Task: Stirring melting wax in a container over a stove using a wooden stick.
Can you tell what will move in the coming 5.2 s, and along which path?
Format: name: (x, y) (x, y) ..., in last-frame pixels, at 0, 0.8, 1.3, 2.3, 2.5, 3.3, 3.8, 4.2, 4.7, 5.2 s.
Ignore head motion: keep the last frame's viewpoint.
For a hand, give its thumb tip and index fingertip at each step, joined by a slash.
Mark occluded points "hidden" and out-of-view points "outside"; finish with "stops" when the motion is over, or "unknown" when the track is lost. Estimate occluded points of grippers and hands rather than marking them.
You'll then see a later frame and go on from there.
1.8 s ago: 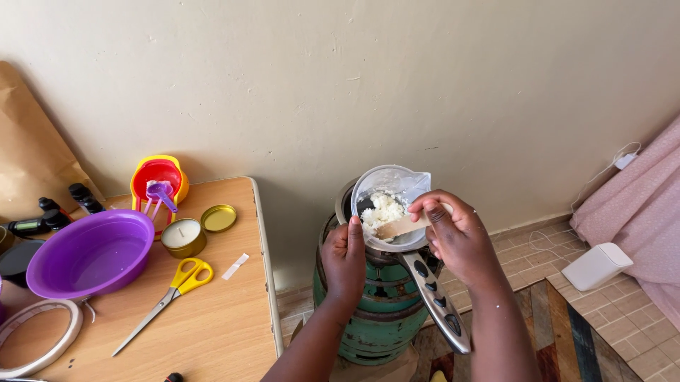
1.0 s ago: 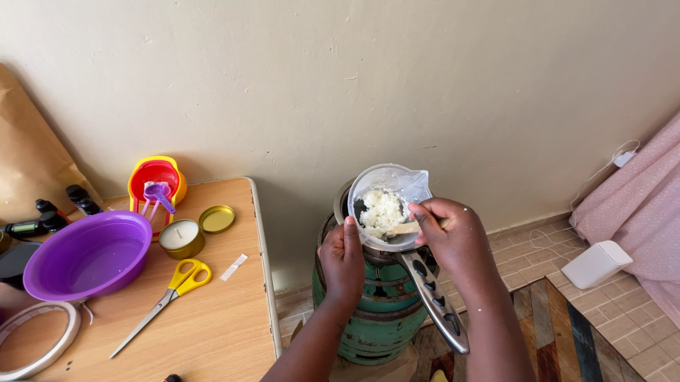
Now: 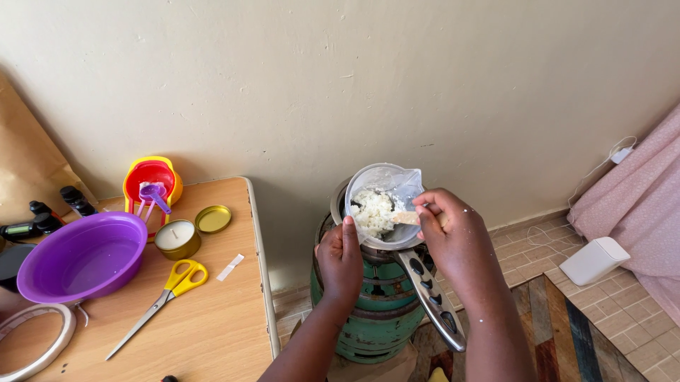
flat wooden stirring stick: (411, 219) (416, 221) (413, 217) (414, 215) (411, 214) (407, 216) (408, 212) (410, 200) (419, 198) (416, 197)
left hand: (343, 221)/(353, 257) (346, 221)/(355, 254) (343, 221)/(355, 255) (339, 223)/(354, 252) (339, 223)/(355, 253) (336, 216)/(355, 248) (337, 215)/(357, 247) (334, 222)/(351, 251) (337, 211)/(358, 244) (337, 217)/(355, 240)
right hand: (422, 214)/(413, 205) (421, 222)/(428, 223) (429, 212)/(421, 241) (429, 197)/(413, 198) (427, 201)/(416, 201) (426, 210)/(415, 204) (425, 207)/(414, 199) (431, 201)/(420, 189) (438, 204)/(423, 188) (424, 206)/(417, 195)

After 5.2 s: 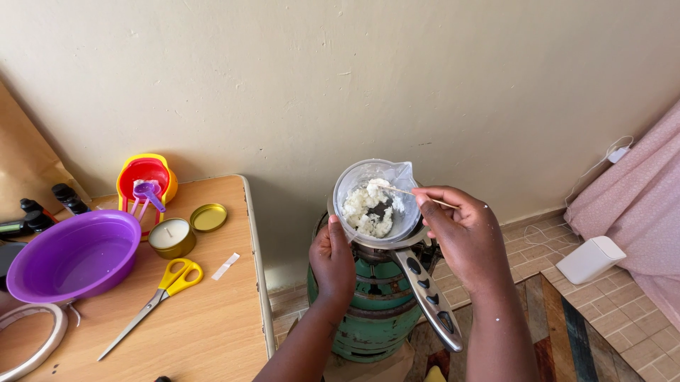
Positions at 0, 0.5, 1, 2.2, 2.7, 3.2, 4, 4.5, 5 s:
clear plastic measuring jug with wax: (375, 202) (371, 193) (374, 194) (388, 189) (393, 191) (389, 194) (386, 200) stops
flat wooden stirring stick: (413, 195) (397, 208) (395, 206) (415, 199) (404, 207) (383, 218) (391, 234) (401, 240) (401, 240)
left hand: (334, 216)/(352, 239) (344, 218)/(325, 217) (338, 217)/(324, 215) (317, 221)/(313, 214) (337, 221)/(334, 209) (358, 224)/(355, 205) (357, 223)/(346, 203) stops
right hand: (421, 204)/(414, 193) (416, 212)/(406, 210) (400, 225)/(399, 205) (395, 212)/(401, 208) (383, 217)/(400, 221) (376, 230)/(388, 241) (416, 223)/(397, 220) (427, 218)/(414, 211) (423, 209)/(431, 196)

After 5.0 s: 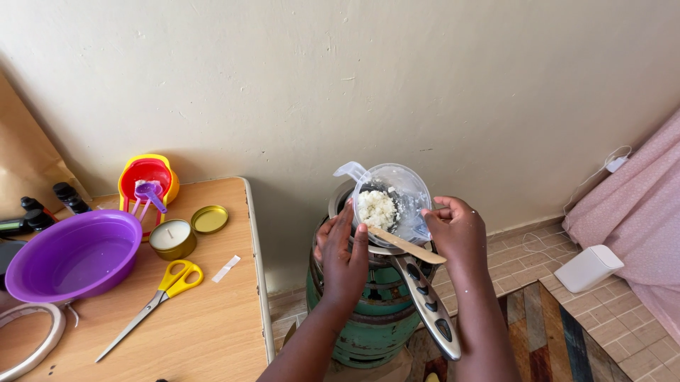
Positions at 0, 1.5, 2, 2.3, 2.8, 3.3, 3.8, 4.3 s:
flat wooden stirring stick: (405, 245) (384, 238) (377, 229) (385, 240) (390, 241) (372, 238) (372, 236) (389, 241)
left hand: (360, 227)/(351, 205) (369, 230)/(351, 208) (368, 229)/(349, 203) (370, 234)/(350, 220) (372, 232)/(361, 238) (358, 228)/(349, 227) (348, 225)/(349, 222) (357, 225)/(356, 221)
right hand: (427, 215)/(435, 202) (426, 215)/(422, 209) (424, 219)/(434, 202) (420, 225)/(431, 206) (419, 227)/(432, 211) (413, 237)/(412, 233) (425, 220)/(428, 214) (426, 226)/(430, 216)

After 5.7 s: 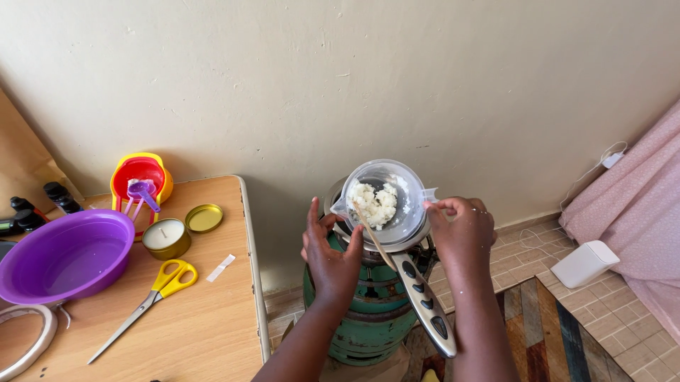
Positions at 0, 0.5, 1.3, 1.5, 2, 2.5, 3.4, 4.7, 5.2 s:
flat wooden stirring stick: (374, 238) (372, 234) (350, 224) (339, 225) (336, 219) (336, 221) (334, 223) (337, 219) (332, 217)
left hand: (357, 228)/(310, 199) (350, 227)/(311, 198) (359, 234)/(327, 206) (339, 222)/(330, 222) (325, 224)/(327, 216) (324, 223)/(326, 216) (324, 227)/(325, 216) (329, 224)/(325, 210) (326, 222)/(351, 227)
right hand: (427, 209)/(437, 211) (419, 208)/(431, 193) (414, 242)/(413, 215) (420, 244)/(414, 217) (417, 231)/(417, 207) (409, 231)/(407, 210) (408, 227)/(408, 209) (419, 239)/(415, 224) (419, 231)/(419, 208)

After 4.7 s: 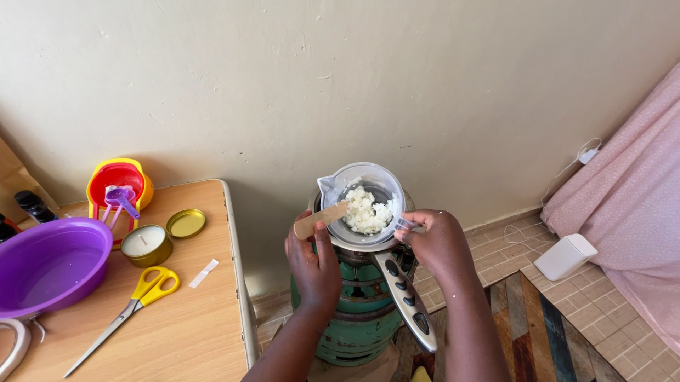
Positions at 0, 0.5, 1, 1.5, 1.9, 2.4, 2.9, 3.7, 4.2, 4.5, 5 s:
flat wooden stirring stick: (321, 220) (315, 218) (314, 219) (311, 220) (313, 220) (321, 219) (356, 250) (362, 245) (369, 228) (395, 204) (379, 201)
left hand: (312, 225)/(309, 211) (310, 224)/(335, 227) (306, 227)/(324, 210) (305, 229)/(310, 203) (307, 229)/(307, 206) (314, 231)/(322, 216) (332, 223)/(305, 208) (327, 225)/(317, 223) (314, 223)/(316, 217) (316, 225)/(313, 215) (322, 227)/(317, 215)
right hand: (402, 237)/(398, 223) (402, 230)/(402, 207) (400, 227)/(401, 202) (393, 229)/(394, 206) (397, 223)/(396, 200) (404, 212)/(403, 187) (403, 212)/(405, 189) (352, 268)/(361, 235) (370, 228)/(363, 219) (390, 205)/(386, 194) (390, 202)/(386, 199)

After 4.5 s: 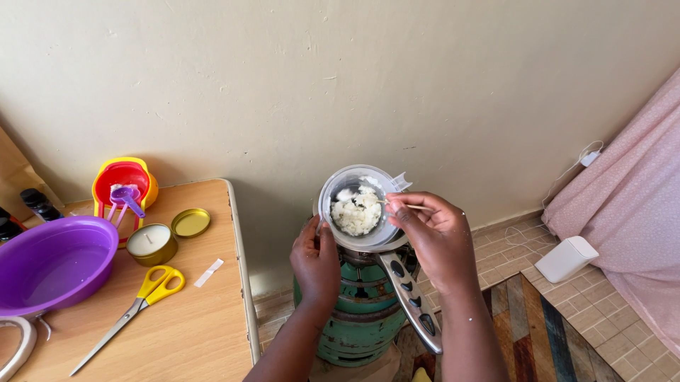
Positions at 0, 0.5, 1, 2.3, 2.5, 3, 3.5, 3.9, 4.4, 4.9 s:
flat wooden stirring stick: (399, 205) (383, 202) (389, 219) (408, 204) (404, 197) (406, 196) (409, 204) (388, 196) (402, 202) (398, 216)
right hand: (395, 205)/(392, 194) (396, 203)/(391, 199) (383, 221)/(381, 219) (412, 204)/(410, 201) (414, 204)/(412, 202) (414, 201)/(414, 198) (417, 199)/(414, 200) (397, 207)/(396, 203) (405, 201)/(405, 200) (414, 200)/(399, 205)

